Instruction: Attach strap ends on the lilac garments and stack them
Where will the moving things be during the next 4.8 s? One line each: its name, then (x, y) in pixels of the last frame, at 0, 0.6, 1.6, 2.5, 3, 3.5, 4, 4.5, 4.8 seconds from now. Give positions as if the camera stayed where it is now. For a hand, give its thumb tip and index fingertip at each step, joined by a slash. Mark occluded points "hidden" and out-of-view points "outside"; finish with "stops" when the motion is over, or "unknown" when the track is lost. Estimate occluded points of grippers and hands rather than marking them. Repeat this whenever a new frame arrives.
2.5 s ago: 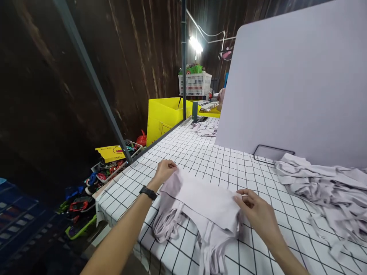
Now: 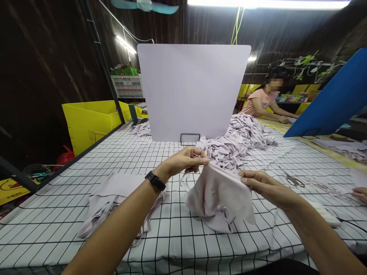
lilac strappy garment: (220, 196) (222, 205) (239, 194) (234, 192) (237, 169) (300, 177) hidden outside (212, 210)
left hand: (213, 163)/(204, 165) (214, 217)/(215, 217) (215, 214)/(217, 215) (205, 208)/(199, 204) (181, 147)/(188, 145) (195, 128)/(192, 135) (209, 186)/(202, 196) (176, 219)/(175, 209) (175, 188)/(181, 184)
right hand: (239, 180)/(241, 190) (241, 207)/(236, 201) (261, 166)/(259, 168) (271, 164)/(272, 169) (291, 167)/(289, 166) outside unknown

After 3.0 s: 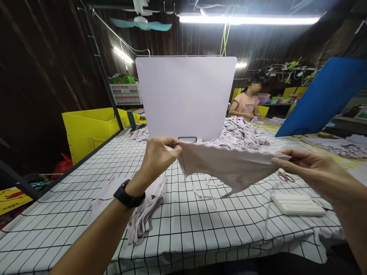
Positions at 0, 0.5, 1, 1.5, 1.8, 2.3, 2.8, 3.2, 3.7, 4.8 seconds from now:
lilac strappy garment: (227, 164) (270, 165) (336, 228) (256, 265) (210, 207) (204, 206) (203, 205) (203, 207) (206, 206) (211, 206)
left hand: (178, 148)/(184, 146) (188, 130)/(186, 136) (198, 173)/(193, 181) (175, 209)/(174, 202) (174, 188)/(180, 184) (241, 222)/(243, 212) (248, 230)/(246, 214) (246, 227)/(245, 212) (246, 228)/(245, 212) (240, 245)/(244, 253)
right hand: (270, 160)/(271, 160) (341, 133)/(344, 139) unknown

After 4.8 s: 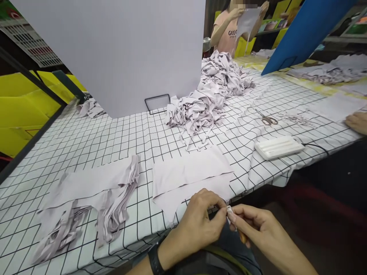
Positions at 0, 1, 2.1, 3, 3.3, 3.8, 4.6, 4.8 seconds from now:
lilac strappy garment: (192, 176) (185, 171) (186, 175) (191, 184) (188, 188) (188, 188) (185, 188) (186, 186)
small orange-handled tool: (243, 237) (221, 183) hidden hidden hidden hidden (220, 263) (216, 255)
left hand: (224, 210)/(227, 218) (210, 173)/(212, 178) (209, 181)/(212, 181) (177, 212)/(176, 203) (177, 211)/(176, 202) (177, 211)/(176, 203) (189, 244)/(193, 241) (194, 242)/(197, 245)
right hand: (225, 216)/(224, 221) (214, 167)/(218, 178) (215, 184)/(219, 186) (173, 272)/outside outside outside (203, 242)/(197, 234) (197, 236)/(196, 244)

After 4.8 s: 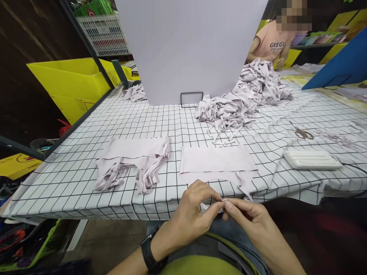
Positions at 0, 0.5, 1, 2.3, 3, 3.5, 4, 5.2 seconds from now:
lilac strappy garment: (217, 163) (216, 163) (217, 160) (217, 161) (221, 162) (238, 157) (111, 212) (130, 151)
small orange-handled tool: (236, 220) (226, 204) (218, 178) (221, 184) hidden hidden hidden hidden
left hand: (220, 204)/(223, 206) (209, 180)/(211, 180) (206, 166)/(208, 169) (201, 172)/(205, 176) (185, 150)/(184, 151) (165, 142)/(166, 134) (3, 199)/(18, 190) (163, 143)/(168, 141)
right hand: (222, 202)/(217, 211) (216, 189)/(217, 197) (210, 162)/(213, 174) (209, 170)/(219, 183) (249, 142)/(252, 144) (285, 133)/(289, 124) (156, 170)/(165, 178) (199, 111)/(203, 109)

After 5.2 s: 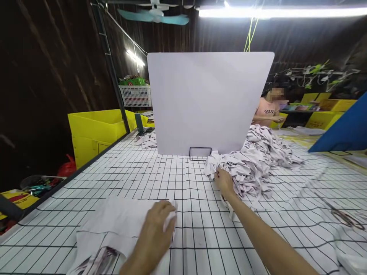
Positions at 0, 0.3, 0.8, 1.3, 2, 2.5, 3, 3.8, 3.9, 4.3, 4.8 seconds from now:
lilac strappy garment: (214, 167) (226, 180) (255, 199) (278, 243) (338, 267) (308, 251) outside outside outside outside outside
left hand: (171, 217)/(176, 212) (205, 223)/(210, 214) (237, 197)/(245, 191) (248, 186)/(251, 189) (280, 255)/(295, 246) (257, 228)/(265, 231) (243, 260)/(244, 252) outside outside (261, 269)/outside (257, 262)/(255, 259)
right hand: (211, 170)/(214, 166) (231, 193)/(232, 200) (268, 213)/(273, 221) (302, 246)/(308, 258) outside (366, 270)/(346, 250) outside/(296, 267) outside outside (320, 270)/outside (319, 265)/(305, 250)

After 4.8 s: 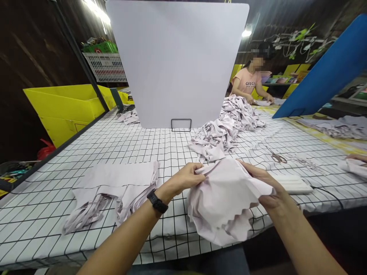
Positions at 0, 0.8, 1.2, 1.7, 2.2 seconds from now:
lilac strappy garment: (225, 199) (213, 187) (211, 194) (224, 180) (238, 175)
left hand: (207, 180)/(207, 180) (208, 153)/(208, 166) (228, 160)/(218, 172) (215, 163)/(219, 169) (208, 179)/(199, 179)
right hand: (235, 169)/(233, 166) (232, 162)/(230, 164) (215, 167)/(213, 163) (231, 149)/(234, 152) (264, 138)/(266, 138)

